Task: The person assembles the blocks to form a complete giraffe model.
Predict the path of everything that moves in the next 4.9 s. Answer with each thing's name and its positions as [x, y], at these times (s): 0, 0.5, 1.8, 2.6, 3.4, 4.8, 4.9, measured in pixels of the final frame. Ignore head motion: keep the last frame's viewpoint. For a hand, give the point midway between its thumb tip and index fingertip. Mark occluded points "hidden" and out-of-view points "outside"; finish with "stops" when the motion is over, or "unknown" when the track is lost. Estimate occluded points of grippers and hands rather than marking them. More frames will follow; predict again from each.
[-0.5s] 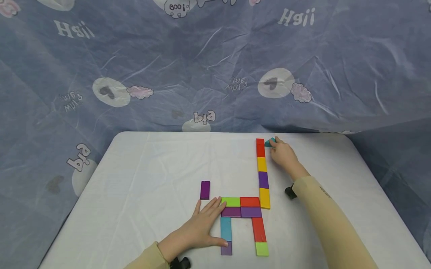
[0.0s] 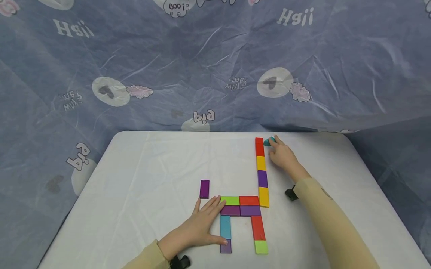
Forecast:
dark purple rectangular block: [205, 189] [205, 189] [205, 189] [205, 189] [205, 192] [211, 204] [210, 204]
right hand: [275, 144] [274, 167] [261, 219] stops

